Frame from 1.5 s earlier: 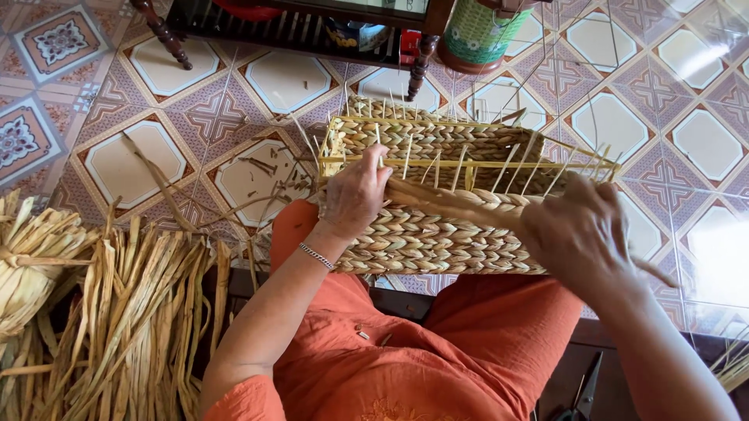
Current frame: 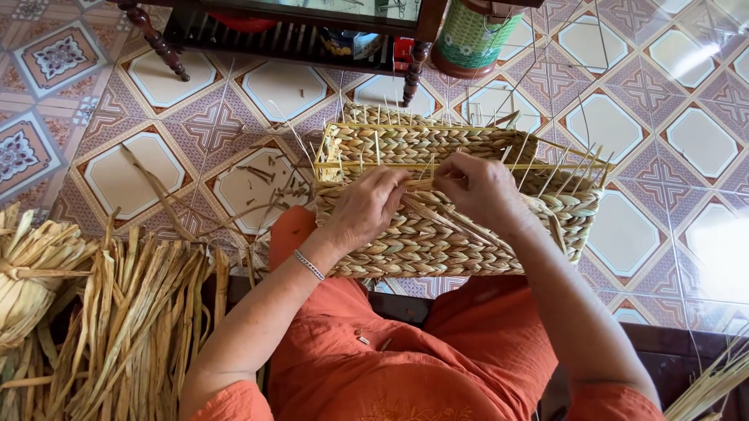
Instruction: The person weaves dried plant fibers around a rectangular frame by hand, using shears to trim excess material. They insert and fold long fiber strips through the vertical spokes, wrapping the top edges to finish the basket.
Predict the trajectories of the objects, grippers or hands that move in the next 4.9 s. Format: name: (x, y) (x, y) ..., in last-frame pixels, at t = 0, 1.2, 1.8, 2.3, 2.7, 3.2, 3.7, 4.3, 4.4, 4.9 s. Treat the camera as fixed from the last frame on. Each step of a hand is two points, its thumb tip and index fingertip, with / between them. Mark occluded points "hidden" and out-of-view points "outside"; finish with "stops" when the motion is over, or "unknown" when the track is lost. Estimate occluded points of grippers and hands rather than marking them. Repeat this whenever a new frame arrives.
long tan-green fiber strip: (486, 201) (512, 234) (493, 201) (500, 232) (505, 216) (505, 201) (517, 207) (517, 218) (516, 222) (526, 217)
left hand: (404, 192)/(403, 179) (402, 193)/(414, 190) (414, 196)/(418, 187) (414, 182)/(414, 184) (415, 181)/(416, 179) (427, 216)/(437, 201) (444, 206)/(447, 193) (431, 200)/(422, 193) (433, 190)/(422, 188) (429, 182)/(433, 177)
right hand: (435, 183)/(441, 175) (446, 220)/(454, 212) (443, 198)/(453, 188) (448, 201)/(454, 192) (466, 220)/(460, 195) (463, 197)/(473, 195) (461, 194)/(475, 188) (455, 201)/(477, 202) (458, 210)/(478, 211) (466, 230)/(476, 220)

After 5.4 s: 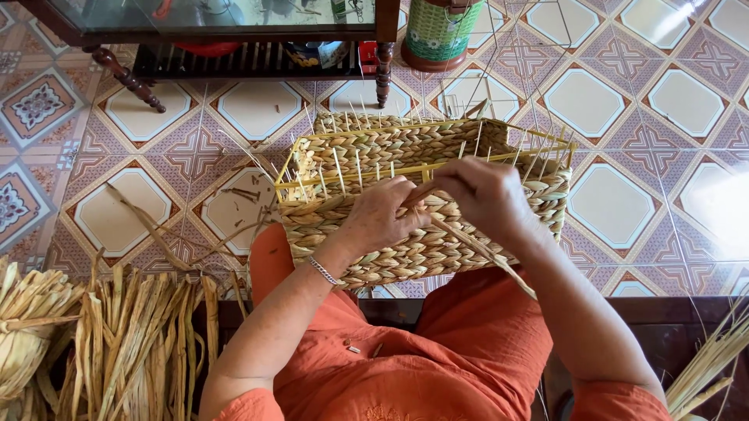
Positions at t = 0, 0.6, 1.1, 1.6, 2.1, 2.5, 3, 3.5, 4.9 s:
rectangular woven basket with yellow frame: (423, 200) (420, 199) (417, 197) (416, 193) (413, 188) (414, 186) (417, 191) (422, 189) (427, 183)
long tan-green fiber strip: (474, 187) (496, 205) (471, 265) (515, 184) (509, 151) (348, 93) (410, 125) (410, 181) (385, 161)
left hand: (421, 216)/(409, 203) (401, 204)/(402, 197) (412, 174)/(408, 169) (406, 182)/(402, 173) (405, 191)/(402, 184) (371, 135)/(375, 140) (384, 189)/(401, 187) (381, 171)/(380, 179) (377, 160)/(389, 156)
right hand: (439, 182)/(441, 177) (425, 184)/(445, 182) (437, 223)/(440, 203) (504, 160)/(492, 164) (525, 144)/(505, 154) (427, 184)/(435, 169) (400, 206)/(406, 182) (432, 206)/(436, 179) (416, 220)/(411, 192)

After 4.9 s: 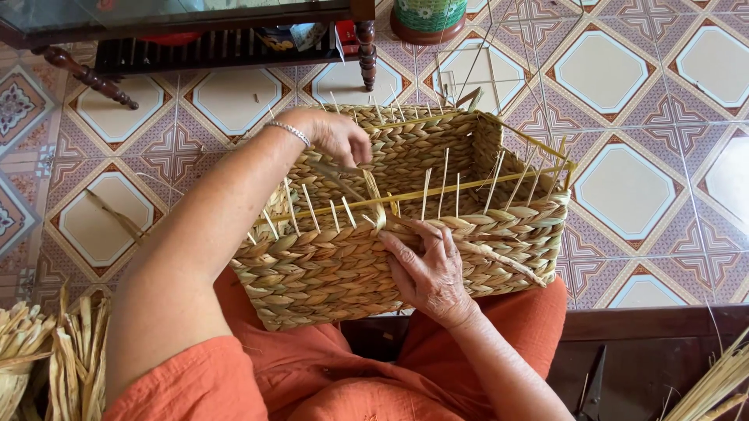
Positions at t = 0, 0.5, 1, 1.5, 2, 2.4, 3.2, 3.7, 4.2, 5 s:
rectangular woven basket with yellow frame: (404, 218) (403, 215) (398, 213) (402, 215) (399, 214) (389, 217) (383, 217) (382, 214) (386, 210) (383, 216)
long tan-green fiber strip: (365, 178) (376, 188) (370, 154) (421, 163) (429, 171) (415, 155) (411, 194) (448, 276) (560, 214) (500, 229)
left hand: (355, 178)/(369, 170) (357, 191)/(340, 191) (362, 157)/(317, 186) (417, 211)/(412, 205) (422, 183)/(438, 186) (397, 142)/(402, 131) (375, 214)/(396, 207) (390, 200)/(385, 209) (387, 203)/(388, 201) (408, 231)/(427, 200)
right hand: (394, 259)/(384, 233) (396, 258)/(386, 233) (399, 259)/(387, 232) (400, 263)/(389, 236) (436, 213)/(420, 192) (419, 225)/(417, 214) (415, 250)/(427, 241) (446, 308)/(463, 303) (562, 214)/(595, 215) (450, 215)/(452, 210)

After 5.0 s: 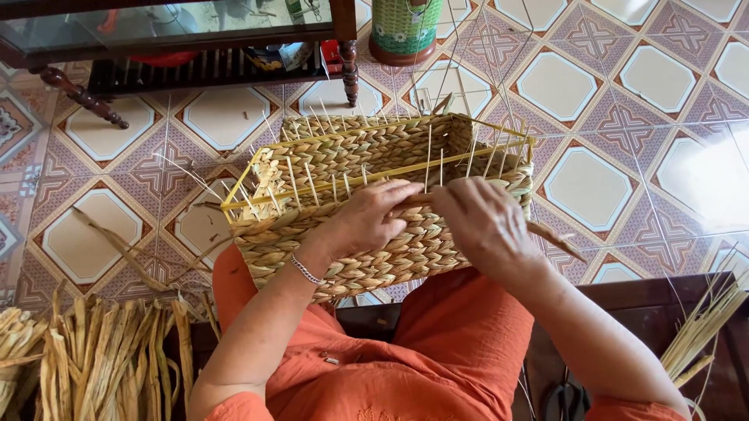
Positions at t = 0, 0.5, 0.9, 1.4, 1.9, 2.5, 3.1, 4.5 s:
long tan-green fiber strip: (486, 210) (479, 192) (481, 209) (491, 210) (490, 175) (493, 194) (468, 184) (457, 209)
left hand: (404, 218)/(420, 189) (406, 200)/(404, 200) (414, 184)/(410, 173) (420, 188)/(426, 184) (436, 199)/(432, 176) (425, 179)/(422, 177) (244, 235)/(234, 230) (157, 346)/(140, 336)
right hand: (441, 200)/(443, 196) (426, 195)/(449, 184) (443, 203)/(459, 203) (467, 218)/(478, 209) (482, 170)/(489, 170) (468, 194)/(489, 196) (505, 184)/(520, 187) (500, 213)/(512, 221)

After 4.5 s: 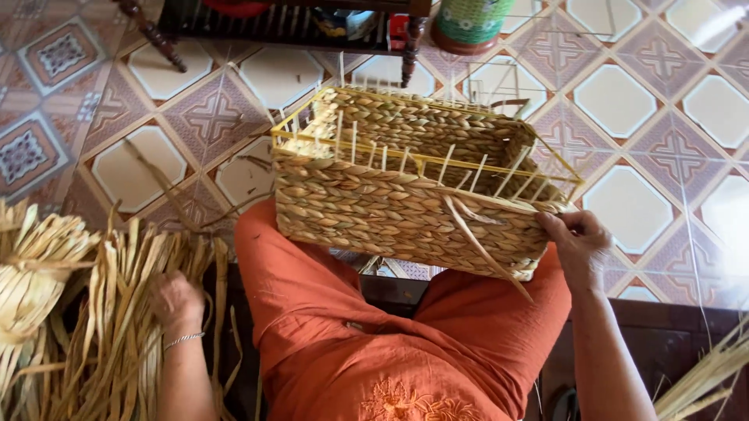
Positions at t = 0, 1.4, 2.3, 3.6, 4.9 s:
long tan-green fiber strip: (503, 206) (522, 217) (523, 211) hidden hidden
long brown dried fiber strip: hidden (675, 245) (561, 238) (548, 241) (542, 236)
left hand: (188, 286)/(175, 275) (449, 199)/(449, 190) (456, 182)/(457, 165) (441, 206)/(467, 182) (469, 195)/(467, 192)
right hand: (548, 216)/(558, 226) (614, 219)/(630, 206) (474, 216)/(491, 207) (466, 243)/(479, 232) (496, 213)/(514, 215)

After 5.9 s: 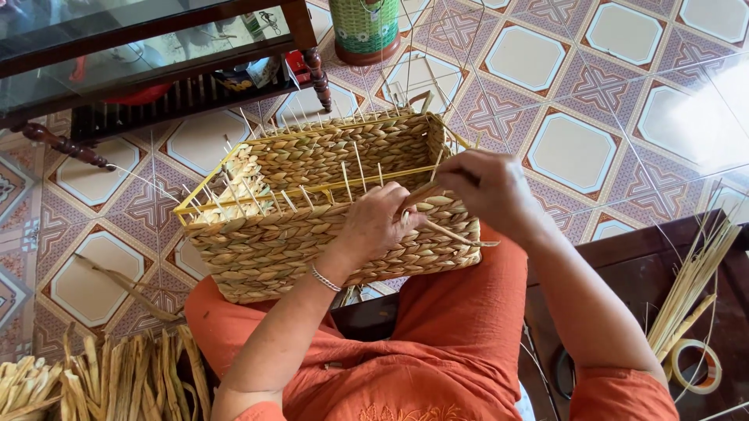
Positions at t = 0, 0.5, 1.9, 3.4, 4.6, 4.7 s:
long brown dried fiber strip: (456, 181) (491, 202) (486, 245) (466, 231) (461, 229) (455, 228)
tan dried fiber strip: hidden hidden hidden hidden (256, 315) (328, 289)
left hand: (420, 223)/(407, 211) (397, 206)/(398, 204) (420, 209)/(423, 206) (172, 320)/(165, 317) (254, 333)/(257, 329) (322, 306)/(325, 304)
right hand: (443, 178)/(442, 172) (427, 189)/(445, 182) (458, 171)/(462, 180) (446, 189)/(474, 196) (450, 187)/(472, 190) (445, 212)/(451, 208)

